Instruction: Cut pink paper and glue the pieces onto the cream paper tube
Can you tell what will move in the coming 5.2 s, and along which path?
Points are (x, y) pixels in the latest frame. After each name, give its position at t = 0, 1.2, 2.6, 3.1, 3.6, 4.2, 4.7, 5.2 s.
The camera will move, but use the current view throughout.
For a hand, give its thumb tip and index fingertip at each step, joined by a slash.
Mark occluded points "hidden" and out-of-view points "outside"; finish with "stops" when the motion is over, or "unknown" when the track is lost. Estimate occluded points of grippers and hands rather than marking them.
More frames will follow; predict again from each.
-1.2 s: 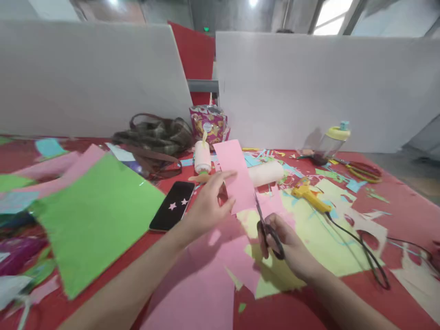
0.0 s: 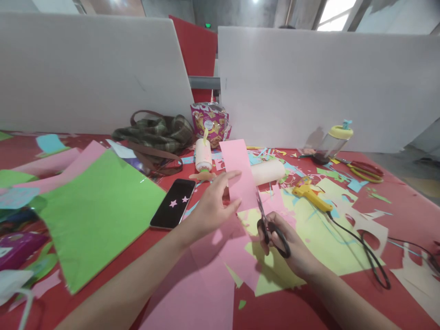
pink paper strip: (240, 175) (246, 185) (246, 183) (249, 187) (248, 188) (248, 190) (251, 193) (250, 193)
left hand: (239, 199)/(242, 175) (245, 206)/(249, 181) (244, 206)/(248, 181) (246, 210)/(252, 184) (248, 210)/(253, 185) (248, 212)/(251, 186) (250, 216)/(255, 189) (251, 217)/(254, 189)

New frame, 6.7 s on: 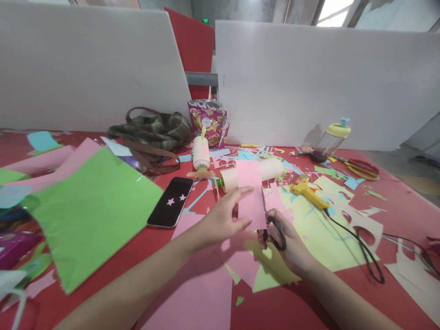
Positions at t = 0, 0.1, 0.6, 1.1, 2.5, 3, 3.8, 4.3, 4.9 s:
left hand: (250, 219)/(256, 190) (250, 218)/(255, 190) (251, 221)/(256, 191) (249, 219)/(254, 191) (236, 211)/(253, 197) (229, 196)/(234, 182) (245, 199)/(248, 197) (244, 202)/(245, 196) (242, 200)/(244, 189)
right hand: (268, 221)/(267, 225) (268, 222)/(269, 226) (269, 221)/(268, 226) (266, 222)/(269, 227) (268, 224)/(270, 231) (265, 228)/(271, 231) (267, 226)/(269, 233) (266, 229)/(265, 233) (263, 230)/(269, 233)

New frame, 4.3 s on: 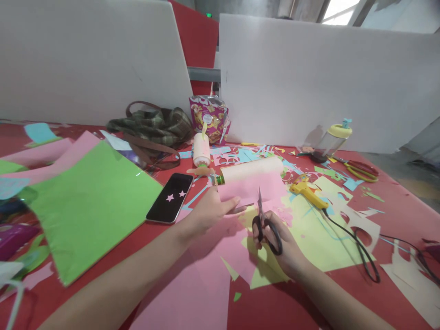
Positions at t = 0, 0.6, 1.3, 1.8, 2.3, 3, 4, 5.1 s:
black-handled scissors: (262, 222) (261, 223) (261, 223) (261, 222) (260, 223) (255, 229) (258, 227) (249, 240)
pink paper strip: (250, 188) (249, 190) (250, 192) (252, 191) (251, 193) (249, 194) (251, 195) (237, 201)
left hand: (244, 200)/(245, 193) (242, 197)/(245, 187) (244, 200)/(244, 185) (240, 194)/(237, 190) (249, 199)/(253, 206) (242, 194)/(239, 199) (246, 198)/(240, 201) (234, 206)/(230, 201)
right hand: (265, 226)/(264, 231) (263, 228)/(268, 231) (263, 228)/(268, 231) (263, 227)/(270, 234) (261, 226)/(262, 234) (263, 233)/(253, 237) (260, 234)/(259, 239) (251, 249)/(256, 249)

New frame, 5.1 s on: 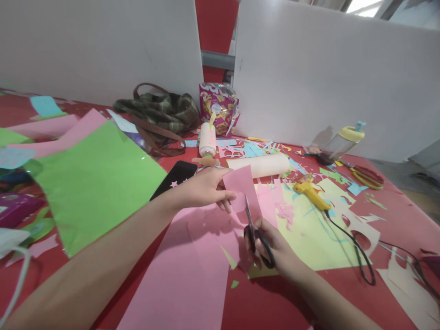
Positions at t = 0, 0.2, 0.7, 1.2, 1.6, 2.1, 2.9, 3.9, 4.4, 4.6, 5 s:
black-handled scissors: (252, 232) (252, 231) (252, 233) (251, 233) (251, 233) (252, 232) (254, 233) (256, 234) (258, 234) (258, 235) (262, 222)
pink paper strip: (243, 193) (244, 194) (242, 193) (241, 196) (242, 197) (242, 198) (242, 205) (243, 213) (245, 219) (245, 219) (243, 212)
left hand: (240, 197)/(235, 193) (241, 200)/(239, 189) (239, 200)/(236, 195) (241, 204)/(241, 197) (241, 205)/(241, 197) (239, 208)/(240, 200) (246, 214)/(247, 202) (248, 222)/(248, 214) (251, 227)/(252, 223) (252, 229)/(252, 222) (249, 220)/(247, 214)
right hand: (255, 240)/(258, 241) (254, 239)/(257, 241) (250, 242)/(257, 241) (251, 242)/(257, 241) (250, 242)/(258, 241) (248, 243)/(260, 240) (252, 242)/(260, 238) (251, 240)/(262, 237) (252, 239)/(261, 236) (251, 239)/(262, 237) (264, 229)/(268, 229)

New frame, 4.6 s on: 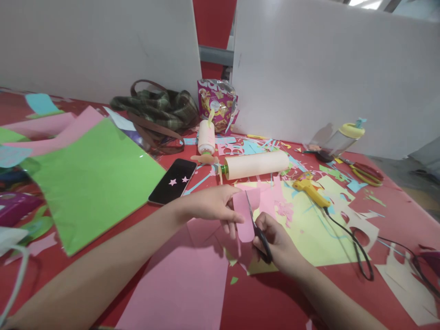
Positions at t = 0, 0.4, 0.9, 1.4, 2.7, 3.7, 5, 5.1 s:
black-handled scissors: (257, 232) (261, 219) (275, 211) (290, 200) (265, 194) (264, 207) (262, 217) (262, 218)
pink paper strip: (244, 216) (242, 210) (249, 203) (260, 207) hidden hidden hidden hidden
left hand: (251, 226)/(251, 220) (248, 217)/(246, 212) (256, 203)/(251, 204) (259, 214)/(254, 222) (239, 227)/(236, 220) (229, 259)/(252, 235) (227, 262)/(252, 233) (230, 267)/(254, 235)
right hand: (250, 236)/(261, 234) (263, 226)/(267, 226) (259, 221)/(273, 214) (273, 209)/(287, 207) (261, 203)/(267, 204) (262, 215)/(266, 211) (259, 229)/(259, 211) (258, 228)/(259, 210)

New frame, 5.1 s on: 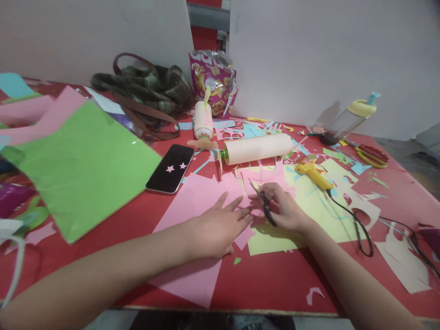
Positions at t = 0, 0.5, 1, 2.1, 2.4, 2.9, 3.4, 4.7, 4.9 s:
black-handled scissors: (264, 202) (273, 190) (292, 177) (278, 185) (283, 181) (284, 181) (293, 182) (310, 176) (296, 183)
irregular pink paper offcut: (270, 178) (268, 198) (272, 190) (275, 191) (275, 191) (275, 191) (278, 183) (292, 174) (280, 185)
left hand: (233, 249)/(256, 219) (235, 254)/(260, 220) (236, 254)/(261, 224) (248, 264)/(267, 238) (250, 233)/(253, 218) (265, 232)/(270, 219) (269, 230)/(272, 208) (250, 182)/(250, 169) (263, 184)/(261, 197)
right hand: (260, 212)/(261, 194) (269, 197)/(269, 181) (284, 178)/(292, 172) (274, 192)/(278, 180) (282, 189)/(283, 177) (285, 188)/(284, 178) (283, 180)/(292, 176) (291, 179)/(305, 169) (279, 189)/(293, 174)

